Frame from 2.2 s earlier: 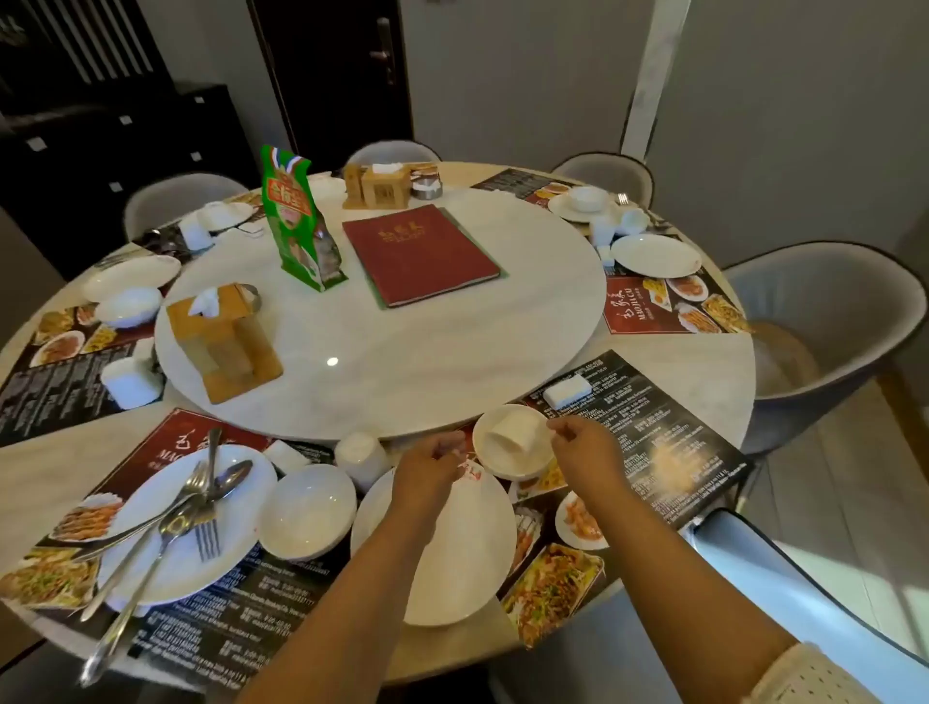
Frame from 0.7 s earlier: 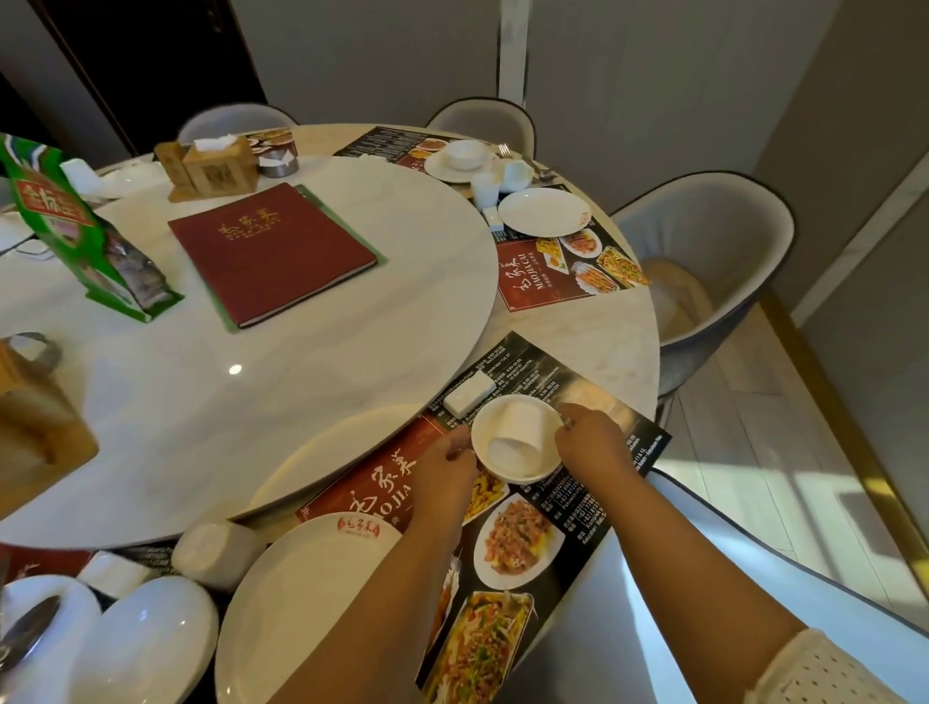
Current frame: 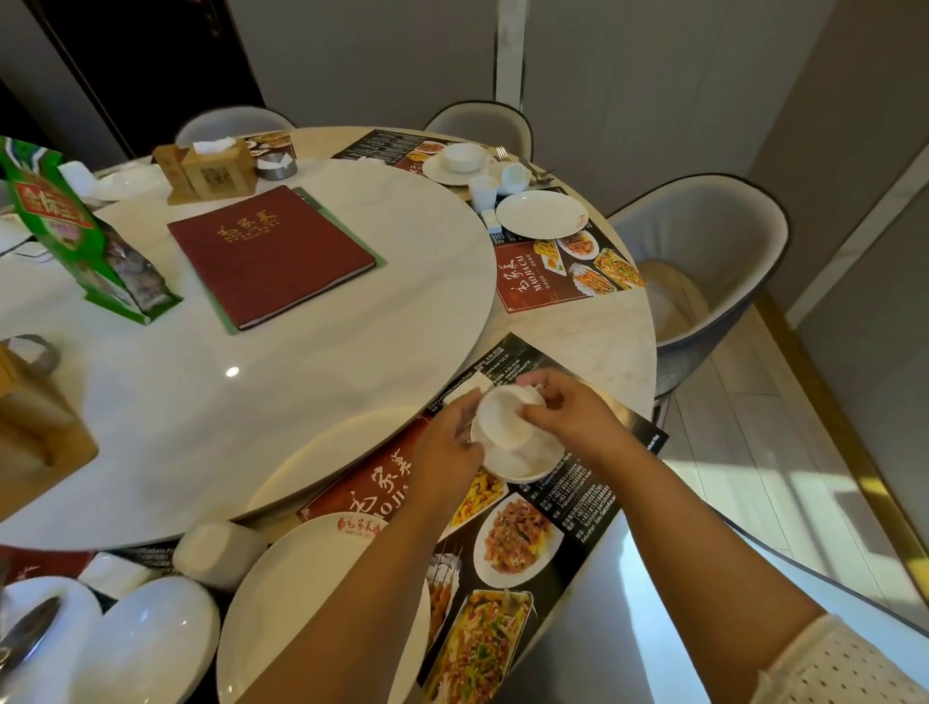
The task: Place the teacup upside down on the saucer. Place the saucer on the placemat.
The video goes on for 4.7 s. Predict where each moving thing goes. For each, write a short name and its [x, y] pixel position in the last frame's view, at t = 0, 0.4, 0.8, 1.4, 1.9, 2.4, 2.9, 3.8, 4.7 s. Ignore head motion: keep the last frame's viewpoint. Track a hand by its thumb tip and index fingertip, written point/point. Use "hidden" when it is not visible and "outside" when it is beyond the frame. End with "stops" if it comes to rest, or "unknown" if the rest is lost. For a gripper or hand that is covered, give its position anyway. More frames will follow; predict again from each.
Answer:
white teacup: [507, 417] [506, 374] [516, 331] [518, 348] stops
white plate with red logo: [322, 624] [322, 624] [322, 624] [322, 624] [322, 624] [322, 624] [342, 617] [425, 542] [419, 549]
left hand: [488, 446]/[484, 393] [518, 398]/[491, 342] [509, 355]/[498, 310] [470, 387]/[483, 375] [473, 441]/[473, 417] [433, 471]/[440, 448] [255, 696]/[243, 635] [342, 609]/[322, 580] [195, 671]/[187, 659]
right hand: [518, 409]/[516, 384] [543, 369]/[526, 348] [510, 357]/[531, 307] [505, 367]/[538, 335] [556, 430]/[551, 415] [524, 447]/[522, 426] [421, 560]/[415, 533] [505, 498]/[496, 483] [299, 590]/[283, 580]

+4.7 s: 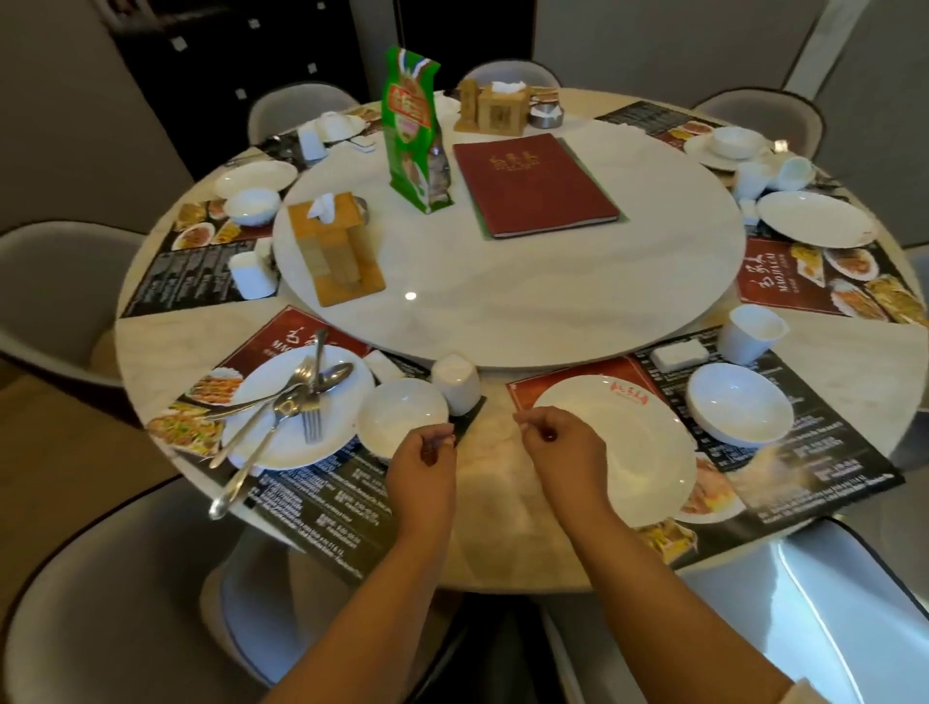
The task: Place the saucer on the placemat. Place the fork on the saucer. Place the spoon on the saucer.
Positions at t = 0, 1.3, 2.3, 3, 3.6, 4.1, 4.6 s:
metal fork: [315, 388] [339, 360] [629, 465] [637, 474] stops
metal spoon: [255, 451] [255, 451] [255, 451] [255, 451] [266, 433] [325, 407] [573, 432]
left hand: [448, 437]/[452, 424] [262, 361]/[278, 356] [544, 455]/[542, 437] [336, 427]/[343, 415] [262, 431]/[264, 427] [322, 400]/[324, 400] [508, 421]/[508, 411]
right hand: [530, 421]/[518, 411] [359, 373]/[347, 336] [641, 471]/[637, 458] [429, 457]/[416, 448] [360, 452]/[346, 449] [324, 442]/[337, 432] [572, 439]/[575, 437]

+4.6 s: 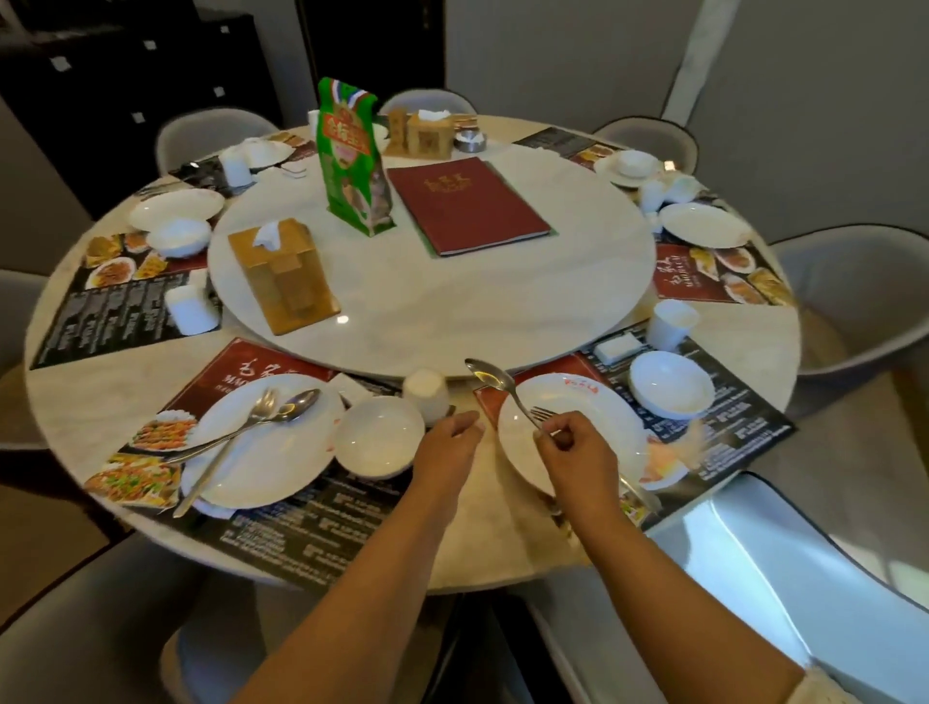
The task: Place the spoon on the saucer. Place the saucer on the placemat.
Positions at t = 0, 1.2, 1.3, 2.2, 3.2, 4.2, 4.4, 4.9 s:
metal spoon: [540, 424] [594, 439] stops
white plate with red logo: [264, 440] [264, 440] [264, 440] [264, 440] [251, 440] [212, 434] stops
metal fork: [228, 449] [228, 449] [228, 449] [228, 449] [228, 449] [228, 449] [228, 449] [195, 435]
metal spoon: [247, 427] [247, 427] [247, 427] [247, 427] [247, 427] [247, 427] [247, 427] [223, 437]
left hand: [481, 422]/[478, 414] [524, 452]/[535, 430] [526, 455]/[539, 432] [339, 448]/[351, 434] [148, 440]/[162, 423] [133, 421]/[153, 400] [146, 422]/[154, 413] [152, 460]/[158, 455]
right hand: [541, 430]/[543, 427] [647, 432]/[635, 449] [647, 433]/[635, 451] [418, 440]/[402, 437] [273, 492]/[313, 471] [238, 476]/[259, 458] [238, 459]/[276, 442] [197, 432]/[188, 428]

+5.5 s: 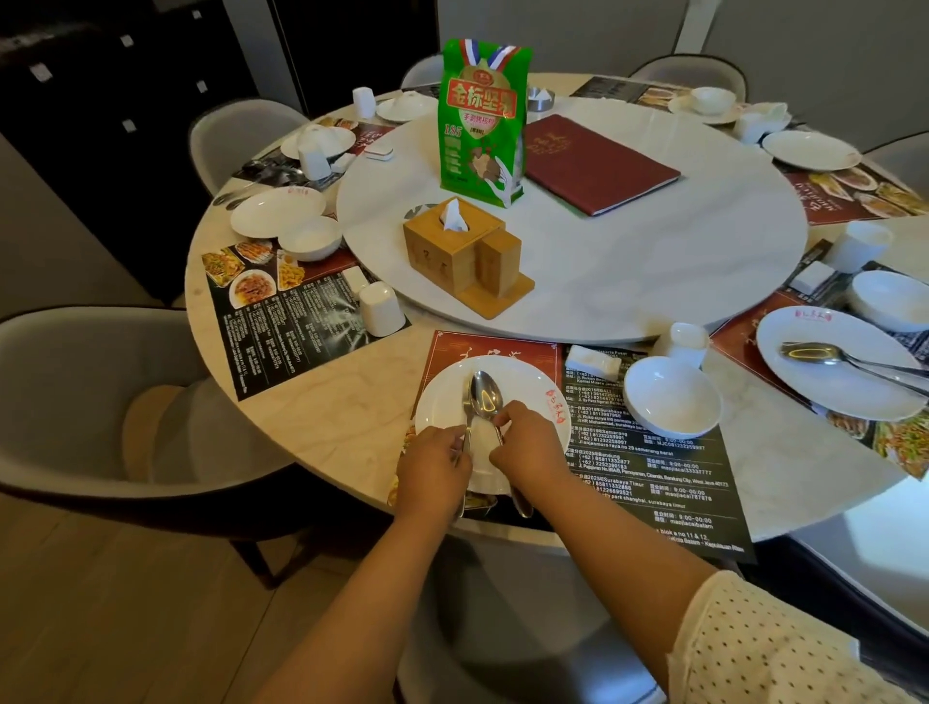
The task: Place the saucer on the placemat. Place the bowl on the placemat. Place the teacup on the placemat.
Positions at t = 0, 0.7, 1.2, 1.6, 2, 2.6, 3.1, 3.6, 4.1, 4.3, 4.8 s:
small white bowl: [672, 398] [672, 398] [670, 398] [635, 432] stops
white teacup: [682, 345] [682, 345] [682, 345] [682, 345] [682, 345] [682, 345] [690, 332] [685, 341] [671, 363] stops
left hand: [466, 444]/[464, 422] [563, 418]/[576, 409] [632, 398]/[627, 376] [597, 426]/[589, 402] [571, 355]/[567, 323] [583, 358]/[580, 330] [636, 333]/[642, 333] [668, 317]/[664, 314] [654, 337]/[663, 337] [646, 343]/[657, 339] [508, 378]/[528, 374]
right hand: [496, 453]/[497, 423] [658, 430]/[647, 417] [709, 417]/[706, 394] [671, 444]/[675, 417] [641, 349]/[624, 358] [645, 347]/[632, 338] [693, 336]/[702, 299] [694, 365]/[702, 318] [677, 386]/[685, 343] [693, 381]/[701, 338] [584, 413]/[580, 389]

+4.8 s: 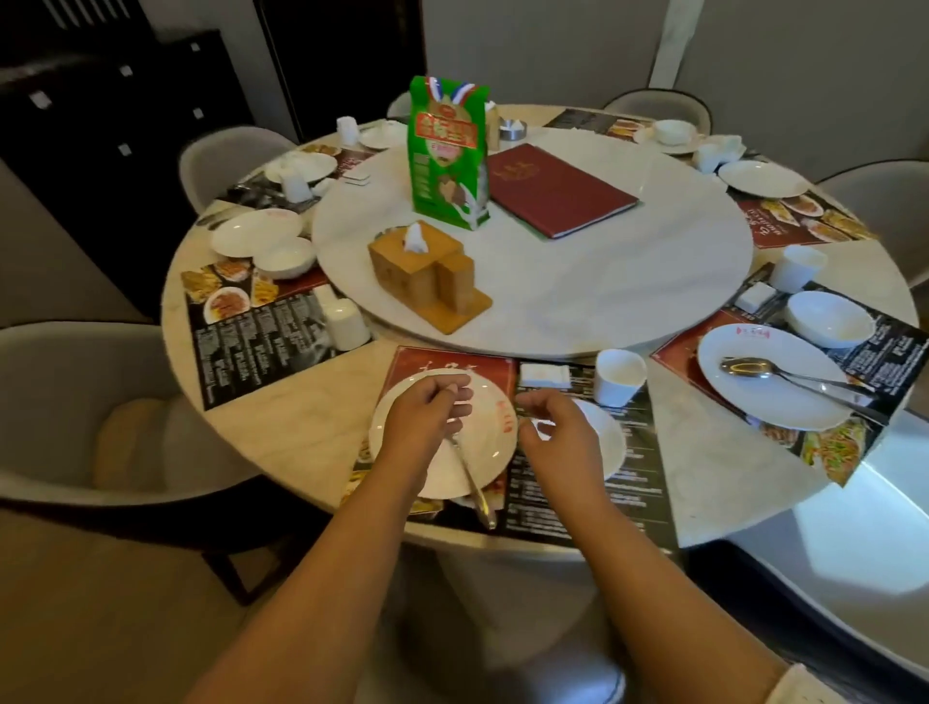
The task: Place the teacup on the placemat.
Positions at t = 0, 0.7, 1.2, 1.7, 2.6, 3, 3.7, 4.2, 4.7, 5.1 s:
white teacup: [345, 324] [345, 324] [345, 324] [345, 324] [342, 319] [329, 304] [333, 311] [336, 318] [327, 319] [327, 319]
left hand: [451, 386]/[469, 383] [177, 411]/[195, 408] [152, 314]/[166, 310] [174, 276]/[180, 273] [289, 299]/[300, 300] [303, 308]/[316, 317] [311, 295]/[327, 285] [293, 300]/[310, 295] [218, 302]/[229, 302] [151, 287]/[161, 285]
right hand: [520, 418]/[517, 396] [254, 428]/[236, 417] [230, 320]/[220, 313] [219, 288]/[214, 283] [328, 311]/[347, 289] [319, 296]/[342, 277] [311, 319]/[347, 302] [313, 329]/[347, 309] [271, 332]/[304, 326] [178, 314]/[174, 306]

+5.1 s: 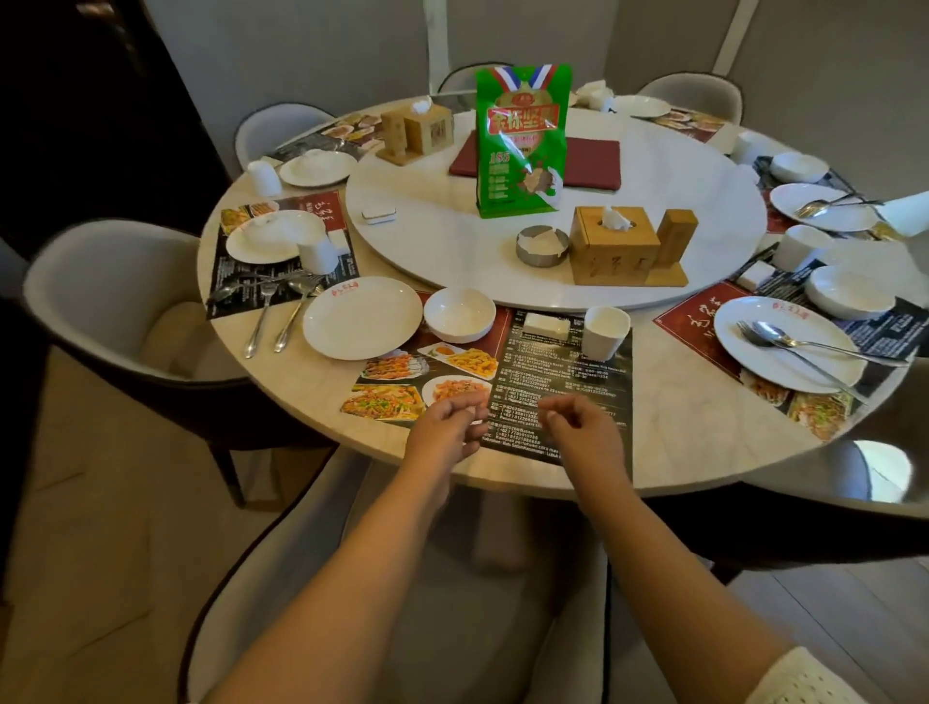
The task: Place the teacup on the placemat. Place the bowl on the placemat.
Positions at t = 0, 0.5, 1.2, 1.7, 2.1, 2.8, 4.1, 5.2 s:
small white bowl: [459, 315] [459, 315] [459, 315] [459, 315] [459, 315] [457, 311] [528, 356] [528, 356]
white plate with red logo: [361, 316] [361, 316] [361, 316] [361, 316] [361, 316] [361, 316] [361, 316] [389, 328]
left hand: [474, 408]/[487, 397] [358, 411]/[373, 399] [217, 360]/[234, 354] [256, 305]/[271, 299] [313, 287]/[325, 283] [430, 283]/[450, 281] [482, 319]/[503, 315] [383, 278]/[402, 279]
right hand: [548, 408]/[540, 402] [451, 430]/[434, 417] [296, 392]/[283, 377] [335, 335]/[331, 321] [378, 323]/[378, 309] [458, 330]/[483, 325] [504, 377]/[496, 377] [440, 355]/[452, 359]

